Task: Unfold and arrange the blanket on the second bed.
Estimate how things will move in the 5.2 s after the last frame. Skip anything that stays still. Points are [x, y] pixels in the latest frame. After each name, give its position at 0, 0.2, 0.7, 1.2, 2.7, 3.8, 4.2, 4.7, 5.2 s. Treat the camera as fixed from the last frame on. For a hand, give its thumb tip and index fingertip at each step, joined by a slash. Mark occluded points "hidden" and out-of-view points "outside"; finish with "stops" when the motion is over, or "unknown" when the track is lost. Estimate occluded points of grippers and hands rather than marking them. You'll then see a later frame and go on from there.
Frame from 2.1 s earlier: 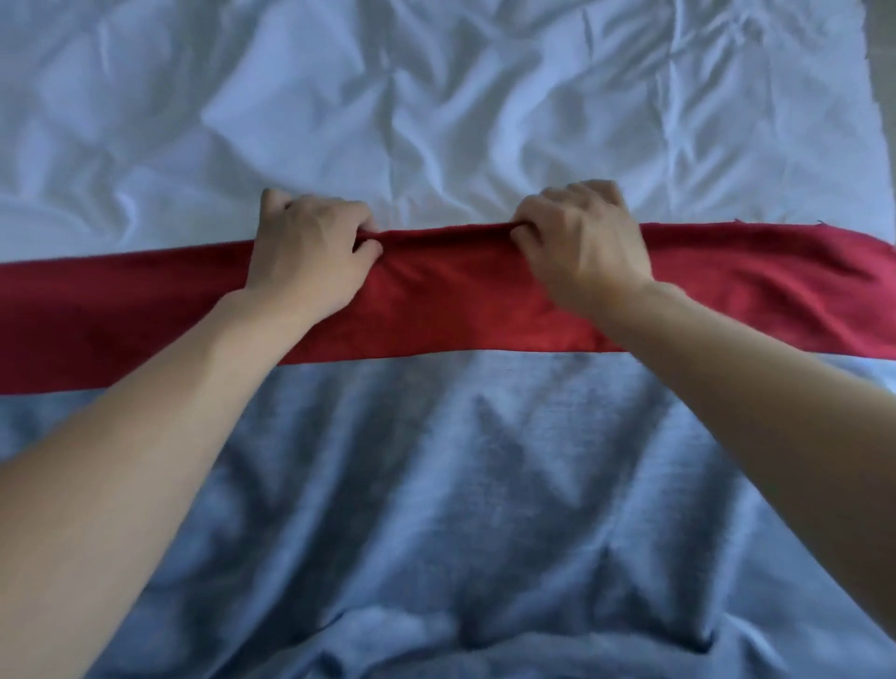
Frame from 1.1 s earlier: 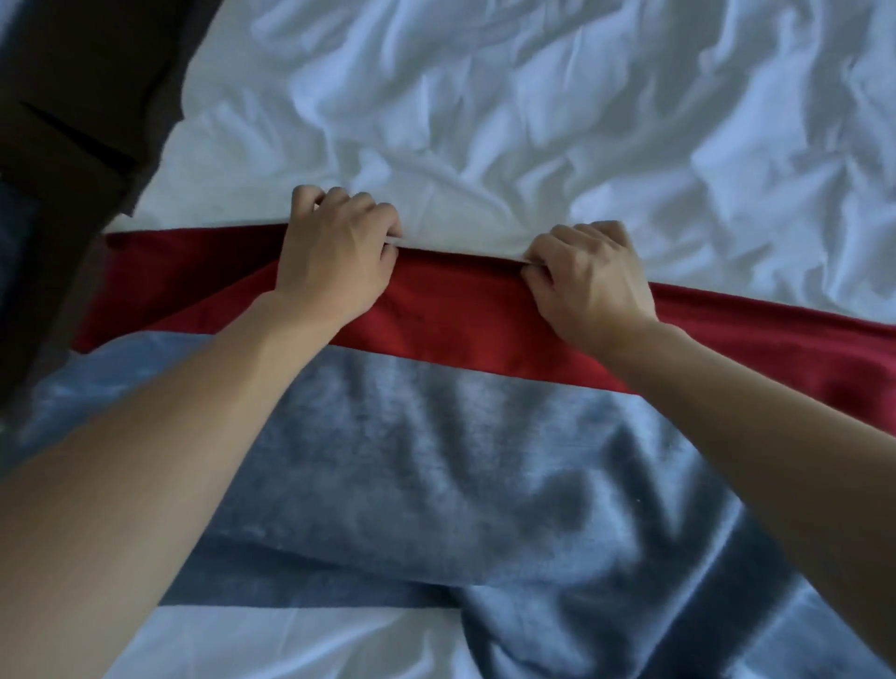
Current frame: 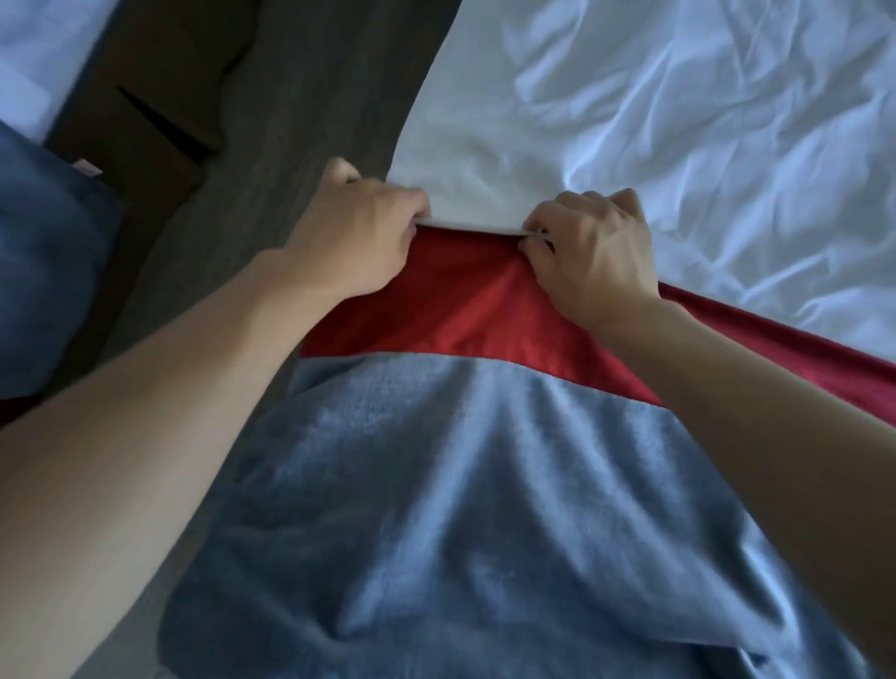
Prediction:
blue-gray blanket with red stripe: [686, 511] [684, 509] [705, 494] outside outside [851, 637] outside outside outside
left hand: [411, 210]/[425, 209] [407, 201]/[426, 196] [436, 204]/[436, 160] [439, 530]/[442, 502] [472, 672]/outside outside outside outside outside
right hand: [535, 226]/[539, 231] [513, 230]/[525, 243] [565, 189]/[555, 170] [615, 598]/[611, 593] outside outside outside outside outside

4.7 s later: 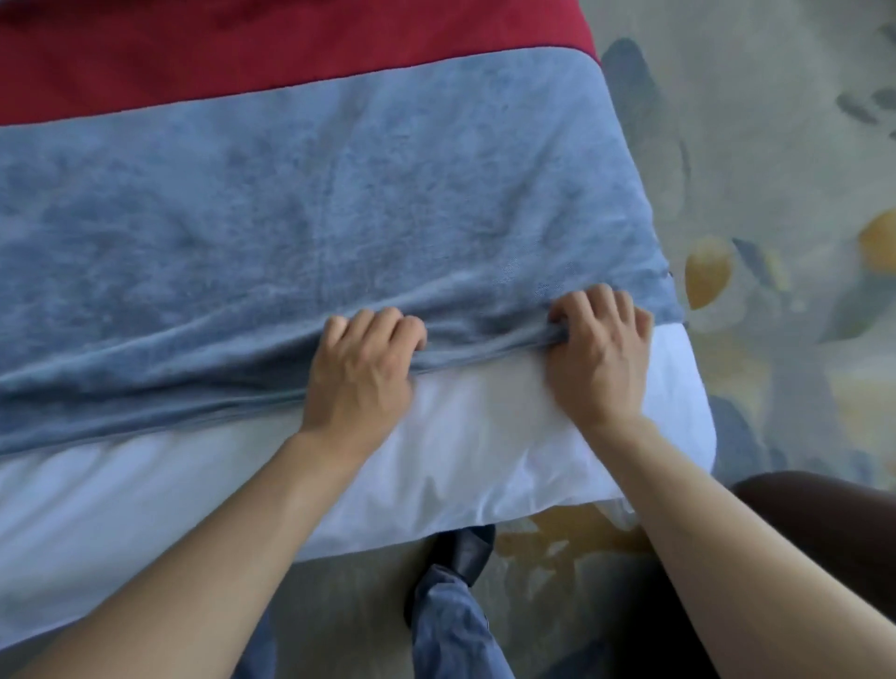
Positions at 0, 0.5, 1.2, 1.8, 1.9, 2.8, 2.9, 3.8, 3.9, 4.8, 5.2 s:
blue-gray blanket with red stripe: [98, 189] [54, 192] outside outside outside outside outside outside outside outside outside
left hand: [384, 364]/[407, 353] [428, 387]/[438, 386] [91, 418]/[86, 404] [60, 397]/[62, 406] [52, 407]/[56, 406] [14, 431]/[23, 438] [7, 449]/[19, 454] [36, 427]/[47, 430] [39, 425]/[47, 429] [20, 442]/[26, 436] outside
right hand: [582, 339]/[569, 325] [531, 368]/[516, 364] [210, 386]/[209, 384] [211, 372]/[218, 385] [206, 393]/[215, 393] [161, 396]/[175, 389] [145, 425]/[157, 398] [268, 367]/[261, 369] [304, 362]/[296, 364] [231, 385]/[220, 381] outside

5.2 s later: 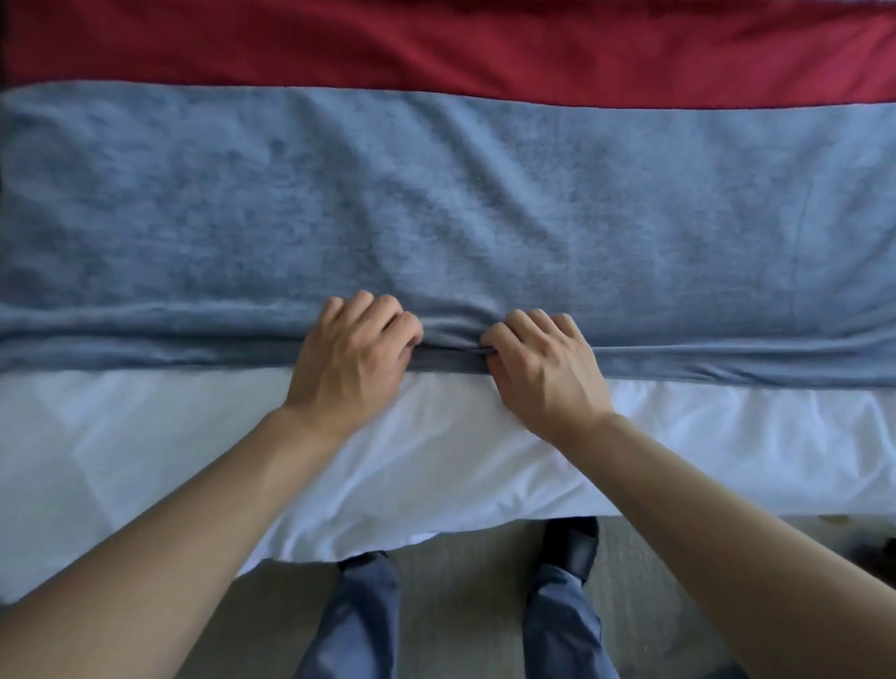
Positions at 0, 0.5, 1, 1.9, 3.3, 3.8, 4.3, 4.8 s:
blue-gray blanket with red stripe: [532, 168] [509, 163] [525, 167] [508, 165] [379, 169] [354, 168] [291, 166] [209, 168]
left hand: [394, 329]/[396, 335] [349, 307]/[353, 302] [438, 348]/[434, 338] [350, 361]/[349, 368] [245, 315]/[247, 333] [195, 344]/[189, 360] [129, 330]/[144, 333] [104, 338]/[115, 347]
right hand: [503, 346]/[497, 349] [501, 345]/[493, 345] [496, 333]/[487, 336] [401, 362]/[400, 372] [331, 354]/[331, 354] [259, 362]/[264, 367] [197, 347]/[197, 353] [177, 343]/[177, 348]

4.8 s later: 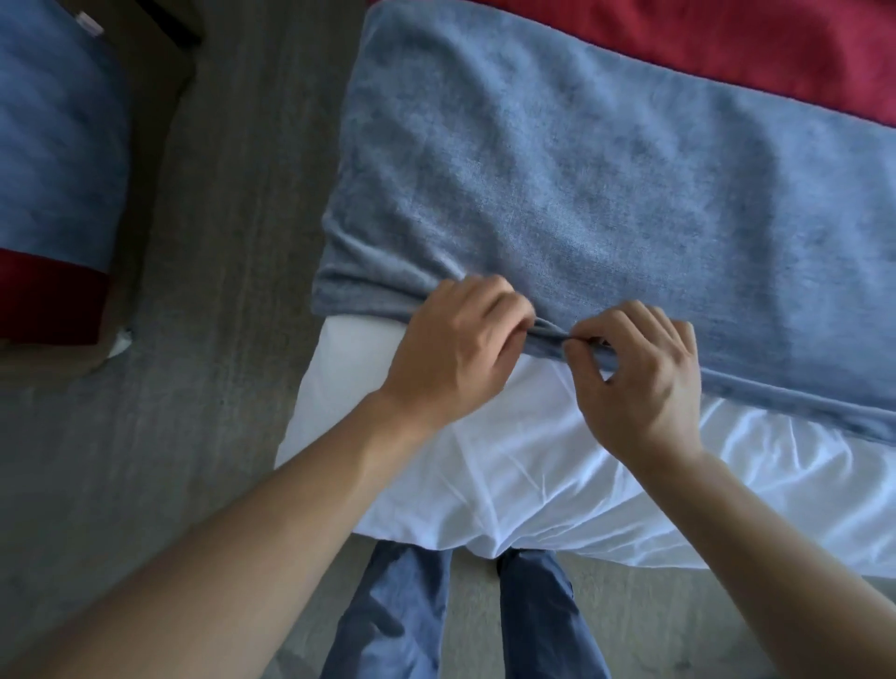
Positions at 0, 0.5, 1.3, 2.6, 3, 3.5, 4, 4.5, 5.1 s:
blue-gray blanket with red stripe: [798, 189] [817, 187] [793, 170] [887, 207] outside outside outside outside outside
left hand: [510, 316]/[511, 325] [520, 322]/[518, 327] [438, 304]/[429, 316] [374, 337]/[386, 332] [695, 398]/[710, 334] [810, 420]/[824, 396] outside outside outside
right hand: [580, 337]/[581, 343] [579, 349]/[578, 357] [474, 322]/[475, 331] [512, 360]/[507, 346] [710, 439]/[730, 373] outside outside outside outside

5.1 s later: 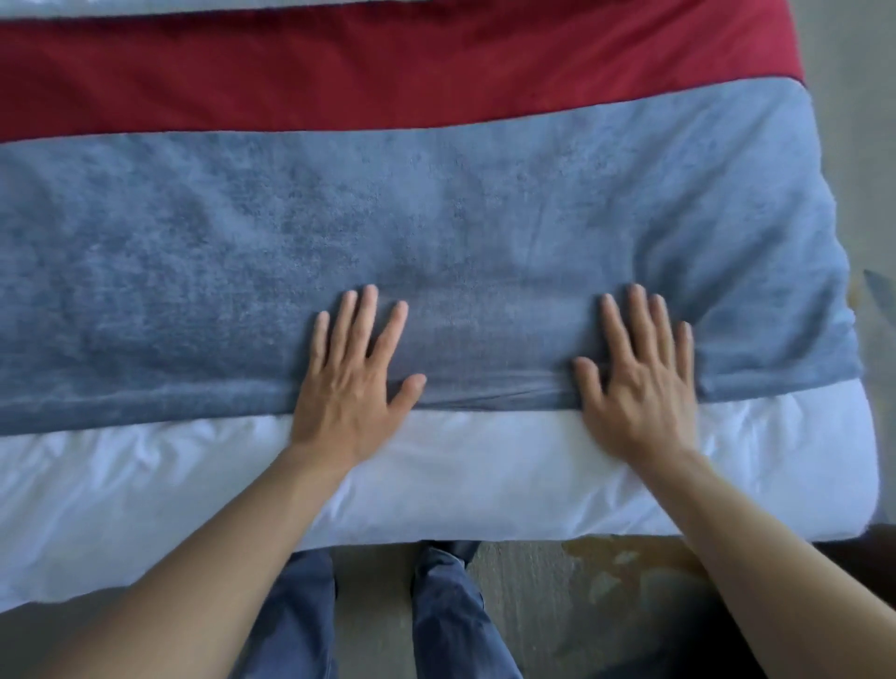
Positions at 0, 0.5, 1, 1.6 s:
blue-gray blanket with red stripe: [322, 203] [260, 220] stops
left hand: [414, 375]/[394, 307] [320, 299]/[309, 244] [226, 199]/[214, 137] [195, 90]/[189, 31]
right hand: [580, 360]/[610, 300] [348, 282]/[349, 220] [302, 183]/[316, 123] [285, 83]/[318, 20]

